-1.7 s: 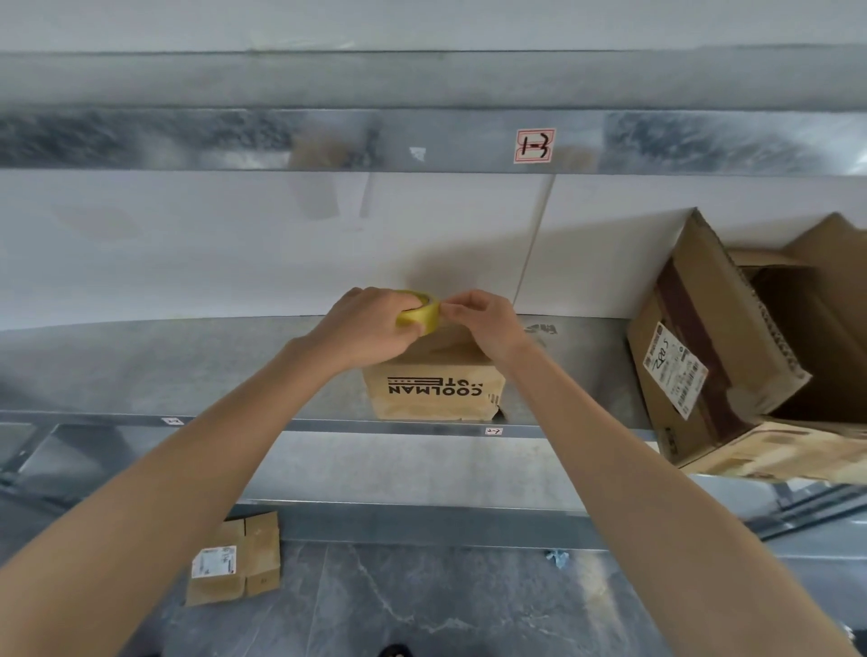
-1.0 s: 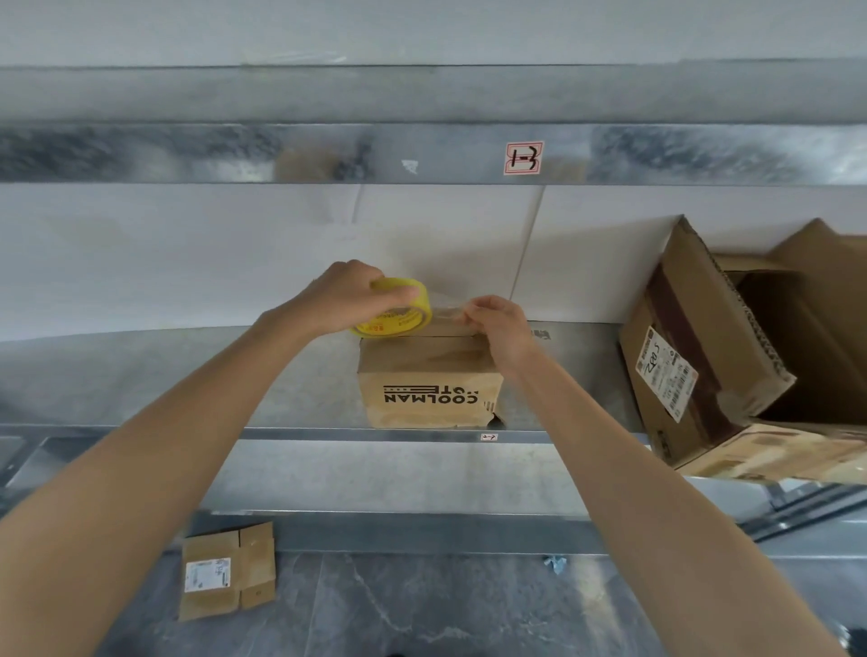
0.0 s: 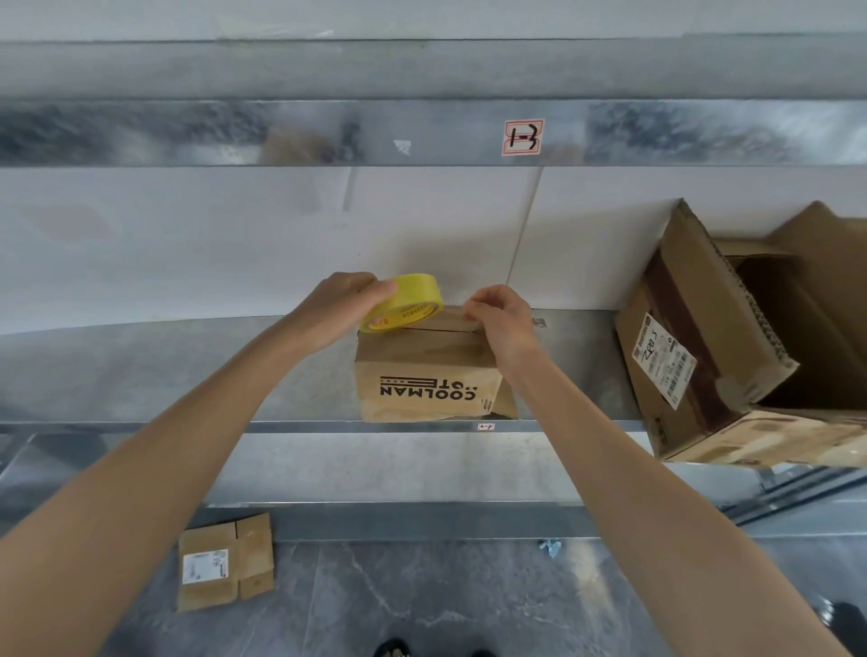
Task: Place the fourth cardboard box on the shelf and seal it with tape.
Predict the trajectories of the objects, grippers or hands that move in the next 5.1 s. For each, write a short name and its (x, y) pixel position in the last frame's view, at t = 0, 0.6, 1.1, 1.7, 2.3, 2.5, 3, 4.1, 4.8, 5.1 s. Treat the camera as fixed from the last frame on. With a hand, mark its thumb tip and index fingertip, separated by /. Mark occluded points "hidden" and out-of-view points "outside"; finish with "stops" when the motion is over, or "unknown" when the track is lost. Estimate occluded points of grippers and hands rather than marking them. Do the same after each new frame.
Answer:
small COOLMAN cardboard box: (428, 367) (431, 367) (425, 374) (414, 407) (417, 414) (417, 414) (419, 416) (425, 350) stops
yellow tape roll: (402, 302) (412, 301) (400, 311) (381, 356) (386, 365) (385, 365) (385, 366) (393, 298) (405, 285) (398, 287)
left hand: (395, 282)/(371, 309) (408, 284)/(388, 311) (399, 290)/(369, 321) (382, 328)/(346, 358) (391, 373)/(362, 360) (362, 376)/(354, 373) (359, 369)/(350, 374) (364, 307)/(360, 296) (374, 287)/(367, 292) (369, 280)/(369, 284)
right hand: (466, 310)/(473, 303) (480, 308)/(481, 304) (481, 309)/(482, 308) (460, 349)/(463, 356) (461, 363)/(459, 368) (460, 363)/(459, 367) (459, 368)/(463, 371) (465, 302)/(470, 303) (486, 303)/(490, 305) (509, 313)/(507, 306)

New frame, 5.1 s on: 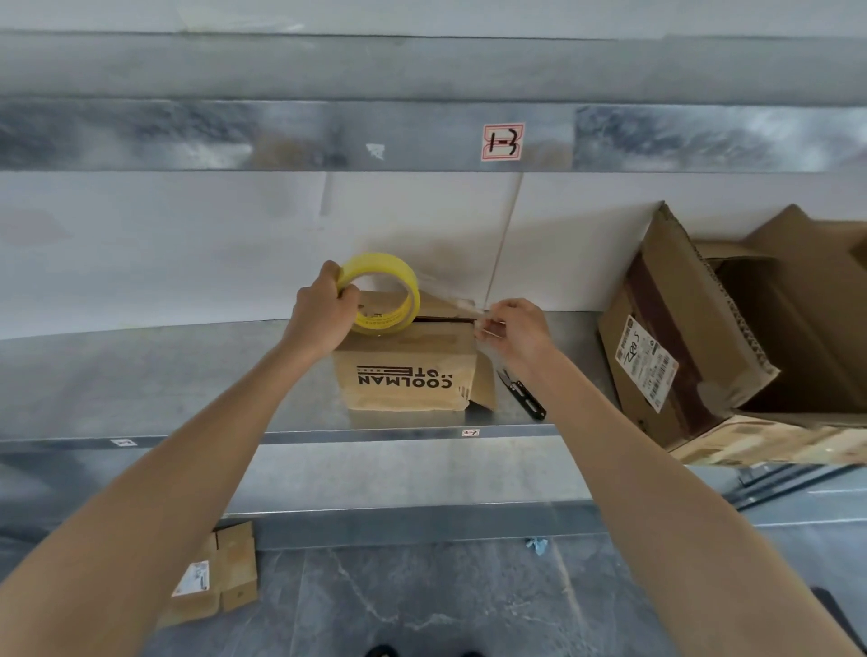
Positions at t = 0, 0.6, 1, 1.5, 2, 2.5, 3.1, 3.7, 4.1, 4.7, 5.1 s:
small COOLMAN cardboard box: (409, 356) (414, 361) (412, 376) (416, 390) (414, 389) (411, 383) (408, 384) (398, 369) (386, 360) (421, 365) (427, 364)
yellow tape roll: (378, 293) (386, 294) (379, 310) (377, 343) (380, 343) (338, 343) (302, 376) (286, 388) (330, 459) (418, 500) (434, 485)
left hand: (348, 287)/(347, 291) (359, 298)/(349, 324) (346, 308)/(348, 343) (343, 340)/(343, 368) (345, 341)/(346, 362) (307, 336)/(315, 332) (272, 363)/(281, 356) (280, 384)/(291, 389) (343, 424)/(347, 412) (423, 456)/(432, 457) (427, 433)/(443, 447)
right hand: (492, 317)/(490, 311) (478, 312)/(481, 316) (473, 336)/(477, 337) (476, 360)/(484, 365) (429, 350)/(442, 308) (380, 379)/(422, 324) (383, 376)/(420, 322) (340, 405)/(366, 355) (377, 416)/(376, 355) (440, 416)/(421, 354) (500, 397)/(492, 351)

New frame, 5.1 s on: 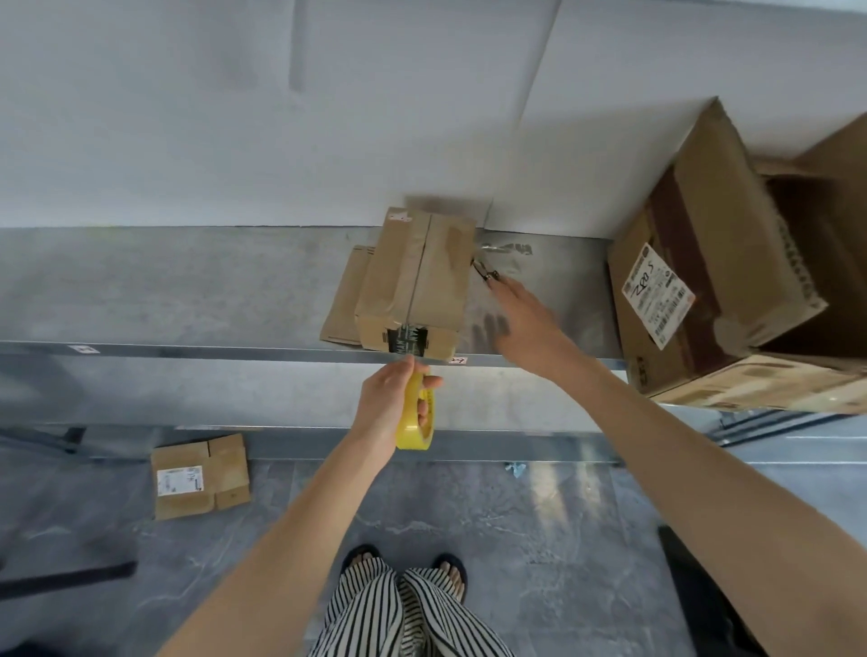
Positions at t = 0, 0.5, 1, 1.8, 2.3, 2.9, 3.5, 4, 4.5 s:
small COOLMAN cardboard box: (415, 284) (415, 284) (415, 284) (415, 284) (415, 284) (415, 284) (414, 280) (408, 280) (397, 288)
yellow tape roll: (415, 410) (418, 404) (404, 402) (401, 410) (399, 411) (398, 412) (384, 412) (359, 420) (343, 379)
black snips: (486, 274) (501, 276) (478, 302) (418, 367) (471, 364) (482, 337) stops
left hand: (410, 357)/(427, 373) (411, 346)/(429, 367) (409, 357)/(425, 359) (407, 377)/(416, 376) (403, 378)/(414, 378) (404, 378)/(415, 375) (396, 377)/(405, 378) (373, 385)/(387, 389) (376, 349)/(379, 320)
right hand: (493, 324)/(488, 275) (511, 280)/(523, 278) (462, 311)/(457, 330) (428, 355)/(435, 377) (480, 360)/(481, 364) (483, 302)/(501, 279) (391, 330)/(402, 286) (395, 326)/(381, 280) (355, 312)/(363, 317)

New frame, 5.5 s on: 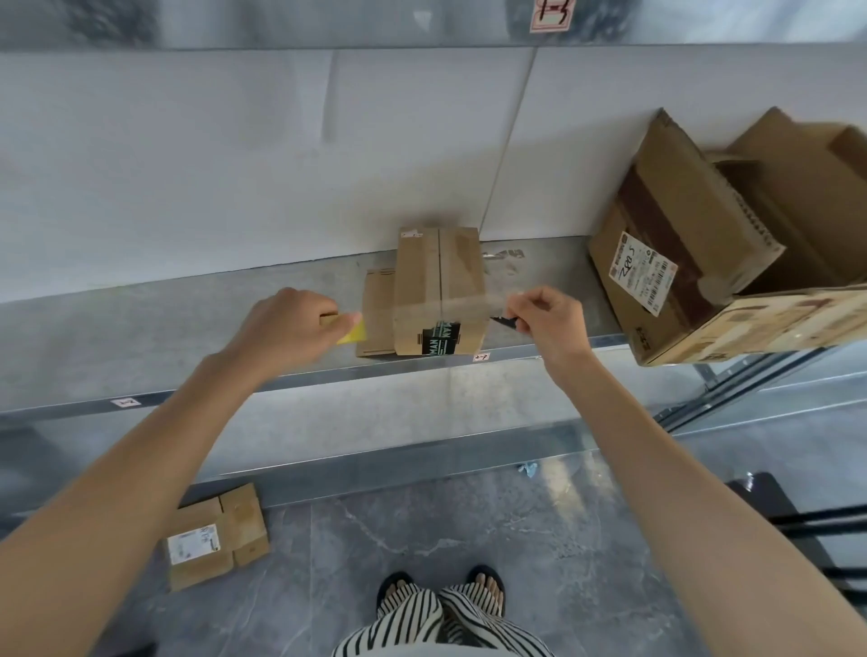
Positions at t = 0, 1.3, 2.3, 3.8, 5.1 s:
small COOLMAN cardboard box: (439, 291) (440, 285) (458, 291) (476, 292) (476, 292)
yellow tape roll: (349, 331) (375, 326) (404, 344) (408, 338) (344, 351)
black snips: (507, 322) (507, 322) (507, 322) (460, 268) (403, 365)
left hand: (353, 308)/(312, 335) (388, 316)/(365, 344) (410, 323)/(399, 355) (412, 331)/(399, 347) (385, 330)/(382, 342)
right hand: (510, 304)/(512, 311) (464, 282)/(480, 268) (466, 280)/(482, 245) (464, 278)/(461, 276) (428, 359)/(421, 383)

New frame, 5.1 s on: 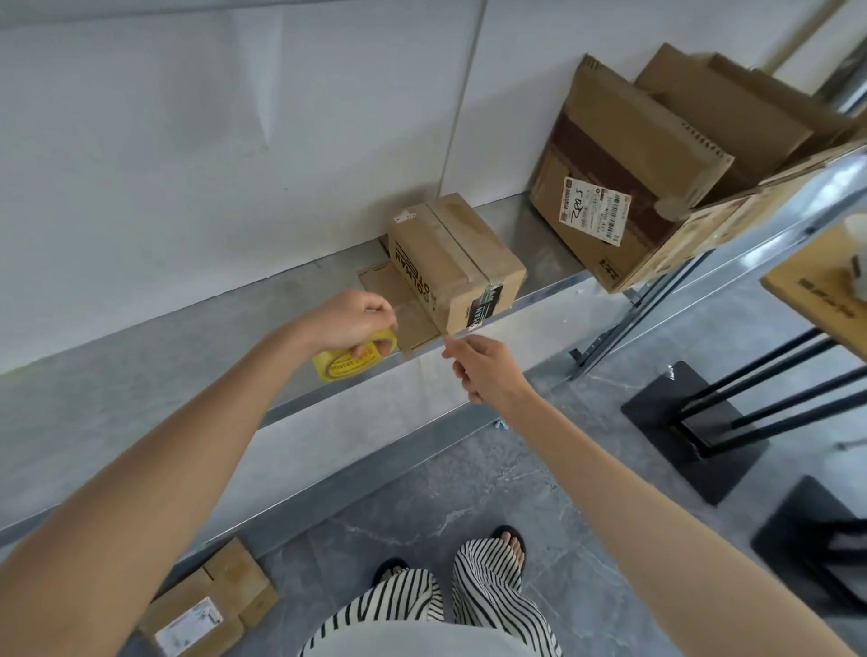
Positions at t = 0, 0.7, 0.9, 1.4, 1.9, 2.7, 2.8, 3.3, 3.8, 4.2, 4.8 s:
yellow tape roll: (355, 354) (354, 356) (352, 354) (357, 354) (326, 352) (282, 349) stops
black snips: (450, 343) (434, 349) (439, 346) (443, 250) (440, 253) (483, 238) (485, 237) (506, 232) (530, 252) hidden hidden
left hand: (392, 319)/(393, 332) (392, 315)/(392, 331) (382, 314)/(387, 327) (397, 331)/(391, 332) (323, 308)/(317, 331) (401, 295)/(407, 310) (420, 301)/(426, 309) (425, 327)/(413, 303) (419, 320)/(403, 279) (381, 247)/(367, 229) (375, 227)/(361, 217)
right hand: (447, 335)/(448, 361) (429, 332)/(420, 352) (440, 346)/(441, 370) (434, 263)/(447, 246) (427, 266)/(443, 249) (471, 250)/(473, 243) (472, 251)/(473, 241) (475, 248)/(476, 248) (518, 258)/(521, 259) (481, 200)/(473, 189) (440, 232)/(438, 204)

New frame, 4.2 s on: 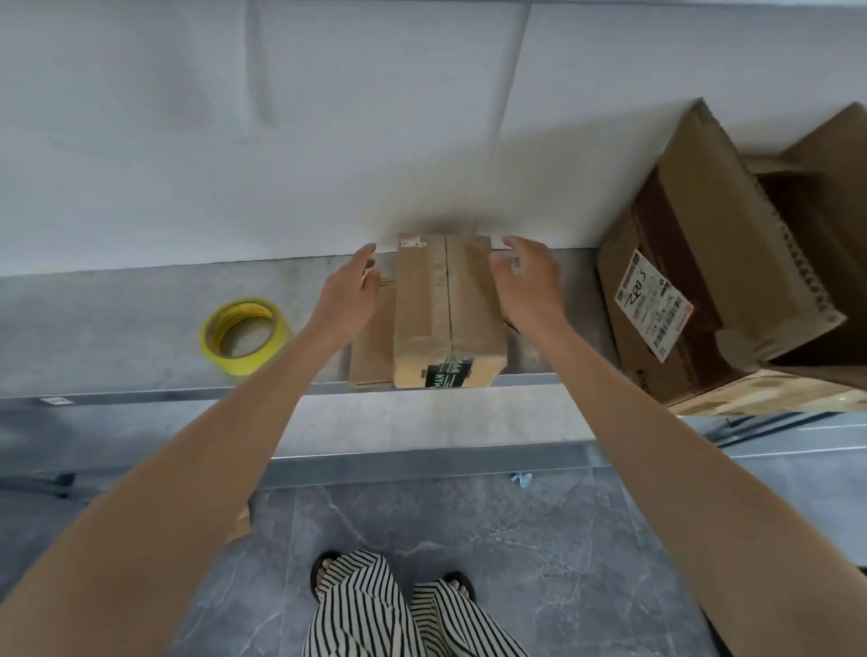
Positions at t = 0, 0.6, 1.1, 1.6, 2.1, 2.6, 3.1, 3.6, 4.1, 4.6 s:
small COOLMAN cardboard box: (447, 310) (443, 324) (434, 322) (425, 327) (428, 332) (424, 336) (420, 287) (409, 292) (400, 283) (392, 294)
left hand: (371, 269)/(371, 244) (382, 244)/(382, 228) (393, 294)/(394, 267) (409, 336)/(383, 298) (427, 373)/(385, 309) (422, 353)/(383, 309) (386, 321)/(355, 260) (385, 363)/(360, 300) (379, 358)/(345, 284) (254, 367)/(257, 345)
right hand: (499, 251)/(503, 234) (438, 272)/(458, 240) (429, 266)/(459, 235) (434, 334)/(441, 298) (443, 379)/(460, 307) (441, 347)/(460, 308) (438, 318)/(475, 255) (430, 350)/(455, 289) (430, 339)/(470, 259) (425, 388)/(450, 329)

